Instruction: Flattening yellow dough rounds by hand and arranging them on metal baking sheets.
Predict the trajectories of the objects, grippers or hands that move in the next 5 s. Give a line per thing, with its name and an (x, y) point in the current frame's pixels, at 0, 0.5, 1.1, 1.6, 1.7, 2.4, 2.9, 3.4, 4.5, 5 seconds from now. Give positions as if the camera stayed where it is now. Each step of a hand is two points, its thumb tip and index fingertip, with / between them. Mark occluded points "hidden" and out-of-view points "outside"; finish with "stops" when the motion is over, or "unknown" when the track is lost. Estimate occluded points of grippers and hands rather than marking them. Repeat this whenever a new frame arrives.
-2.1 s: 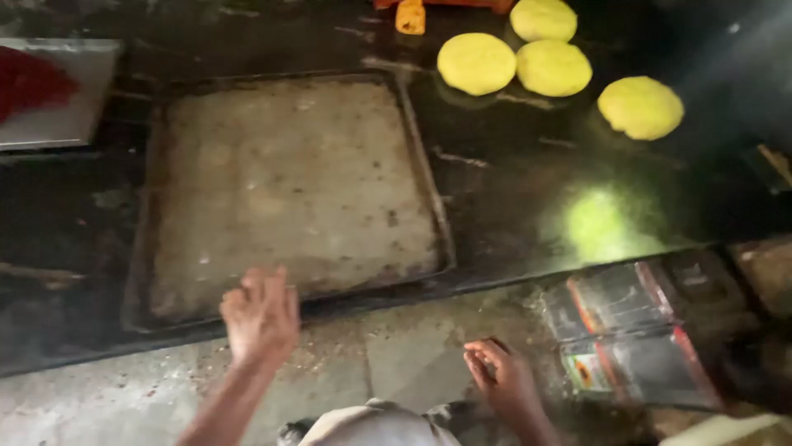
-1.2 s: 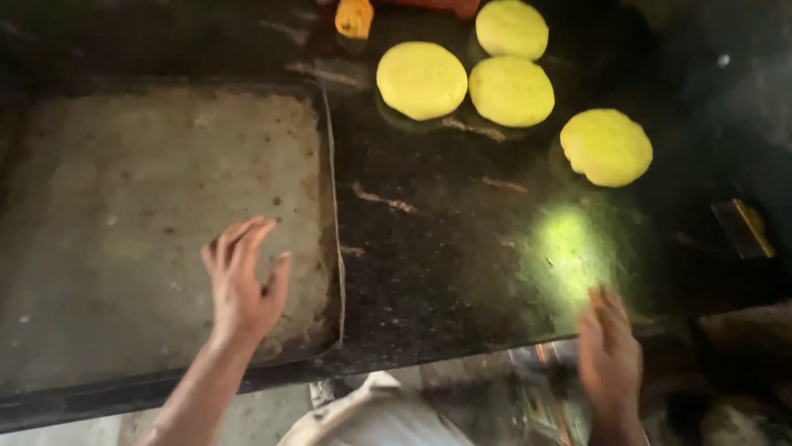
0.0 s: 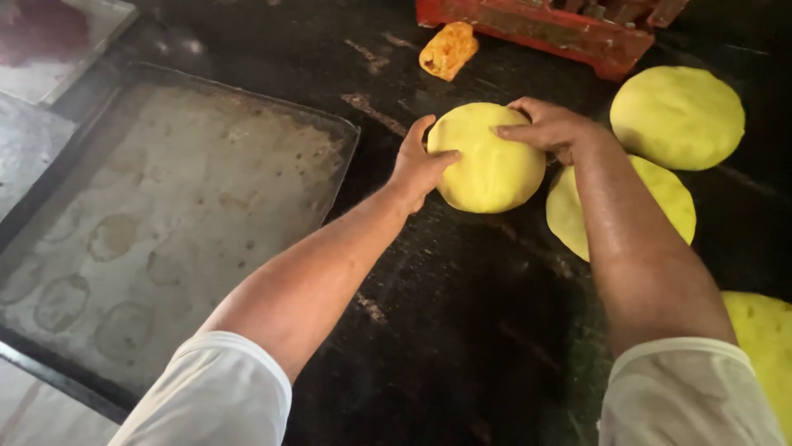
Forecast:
yellow dough round: (486, 157) (474, 358) (381, 394) (414, 372) (436, 364) (455, 349) (454, 355) (437, 372) (441, 359) (446, 363)
left hand: (459, 155)/(432, 119) (407, 375)/(395, 281) (192, 436)/(203, 375) (123, 359)/(94, 316) (128, 361)/(99, 318) (120, 357)/(97, 323) (118, 361)/(100, 328) (117, 362)/(102, 332) (123, 364)/(101, 329) (123, 365)/(98, 331)
right hand: (495, 134)/(506, 117) (517, 346)/(541, 267) (395, 349)/(432, 296) (382, 302)/(406, 259) (397, 297)/(417, 255) (454, 265)/(475, 232) (483, 307)/(516, 263) (395, 368)/(424, 323) (385, 267)/(399, 238) (449, 262)/(477, 222)

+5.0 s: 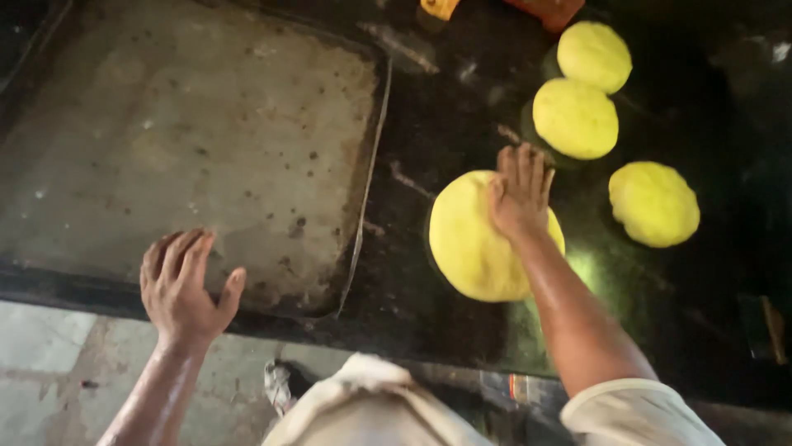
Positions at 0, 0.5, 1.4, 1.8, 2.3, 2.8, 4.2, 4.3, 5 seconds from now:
yellow dough round: (496, 235) (497, 234) (494, 238) (491, 236) (491, 237) (494, 230) (500, 234) (496, 242) (489, 252)
left hand: (240, 266)/(209, 234) (232, 263)/(209, 234) (232, 263)/(210, 234) (233, 268)/(212, 236) (369, 248)/(364, 206) (482, 260)/(476, 215) (413, 259)/(405, 218) (413, 253)/(408, 211) (452, 245)/(444, 205)
right hand: (503, 154)/(519, 123) (526, 199)/(532, 177) (455, 205)/(475, 172) (439, 199)/(444, 169) (476, 164)/(485, 132) (508, 192)/(520, 160) (435, 273)/(451, 226) (446, 239)/(444, 219) (466, 184)/(476, 149)

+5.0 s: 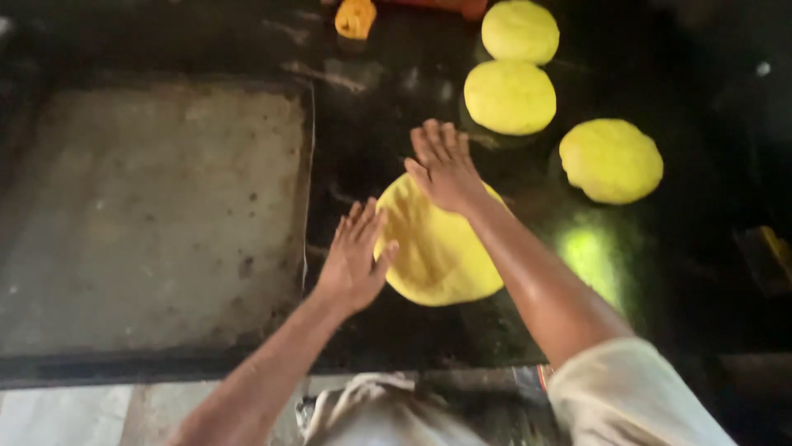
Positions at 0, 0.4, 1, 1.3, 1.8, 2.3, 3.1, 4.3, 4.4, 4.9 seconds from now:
yellow dough round: (443, 238) (448, 219) (444, 229) (446, 228) (447, 223) (440, 230) (439, 233) (414, 197) (362, 184) (139, 111)
left hand: (392, 240)/(380, 203) (432, 266)/(425, 220) (467, 271)/(456, 222) (471, 270)/(454, 259) (460, 214)/(449, 175) (427, 182)/(405, 164) (409, 189)/(378, 174) (334, 222)/(326, 176) (262, 209)/(247, 156) outside
right hand: (409, 177)/(413, 142) (450, 188)/(465, 151) (460, 283)/(449, 245) (460, 285)/(458, 256) (450, 208)/(455, 168) (453, 169)/(463, 158) (478, 187)/(499, 181) (455, 171)/(441, 140) (391, 154)/(376, 118) (97, 50)/(100, 37)

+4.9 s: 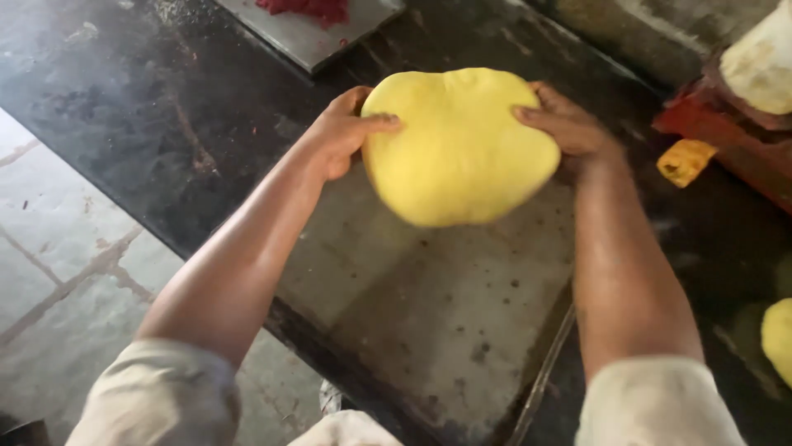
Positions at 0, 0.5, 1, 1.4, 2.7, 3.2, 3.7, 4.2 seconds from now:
yellow dough round: (459, 145) (425, 144) (420, 146) (419, 143) (419, 137) (409, 132) stops
yellow dough round: (780, 339) (780, 339) (780, 339) (780, 339) (780, 339) (780, 339) (780, 339) outside
left hand: (399, 123)/(388, 92) (378, 144)/(352, 113) (384, 167)/(380, 124) (367, 167)/(371, 129) (434, 178)/(427, 139) (495, 280)/(499, 237) outside/(643, 421) outside/(646, 430)
right hand: (513, 110)/(511, 95) (468, 147)/(493, 139) (420, 120)/(437, 85) (377, 110)/(386, 82) (434, 190)/(434, 166) (602, 439)/(597, 413) outside outside

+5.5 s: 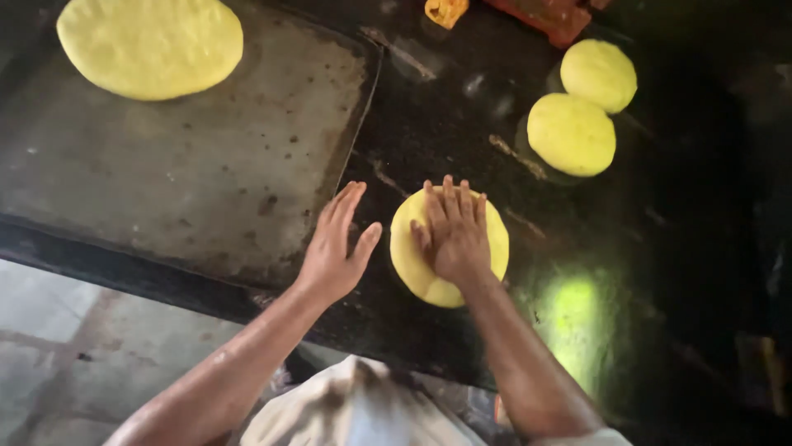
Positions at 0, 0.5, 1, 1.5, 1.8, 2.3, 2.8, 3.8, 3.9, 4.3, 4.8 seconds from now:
left hand: (377, 227)/(358, 184) (340, 219)/(333, 177) (372, 212)/(369, 169) (411, 221)/(406, 176) (404, 229)/(399, 185) (331, 245)/(320, 203) (328, 243)/(323, 206) (408, 221)/(402, 175) (413, 223)/(408, 176) (448, 213)/(441, 167) (433, 248)/(434, 204)
right hand: (423, 227)/(436, 184) (411, 235)/(413, 202) (423, 184)/(439, 147) (449, 194)/(458, 164) (462, 213)/(470, 178) (437, 250)/(450, 212) (404, 253)/(418, 209) (430, 181)/(436, 155) (439, 187)/(450, 156) (469, 217)/(482, 176) (472, 237)/(484, 200)

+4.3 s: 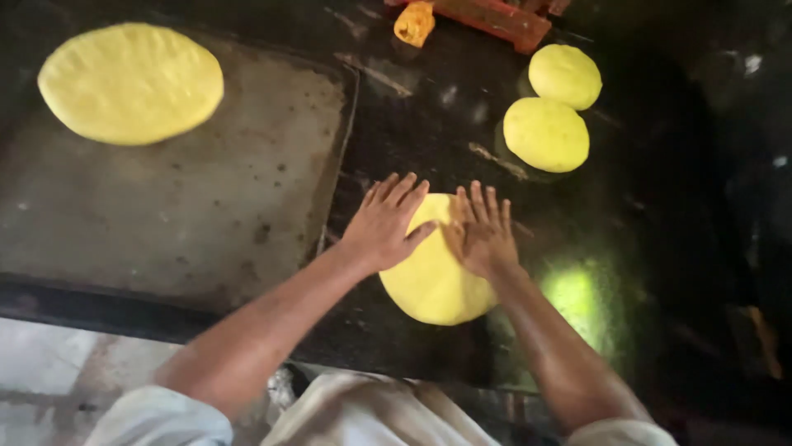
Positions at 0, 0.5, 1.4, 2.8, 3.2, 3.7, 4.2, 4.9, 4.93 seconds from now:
left hand: (433, 225)/(422, 181) (423, 260)/(419, 217) (320, 249)/(318, 221) (445, 257)/(435, 207) (436, 260)/(429, 217) (371, 229)/(369, 197) (353, 251)/(349, 217) (438, 180)/(424, 132) (450, 179)/(437, 129)
right hand: (453, 225)/(461, 184) (459, 245)/(466, 208) (389, 254)/(401, 213) (450, 198)/(451, 170) (464, 245)/(468, 212) (410, 282)/(418, 235) (385, 274)/(386, 234) (381, 223)/(379, 193) (383, 219)/(383, 188)

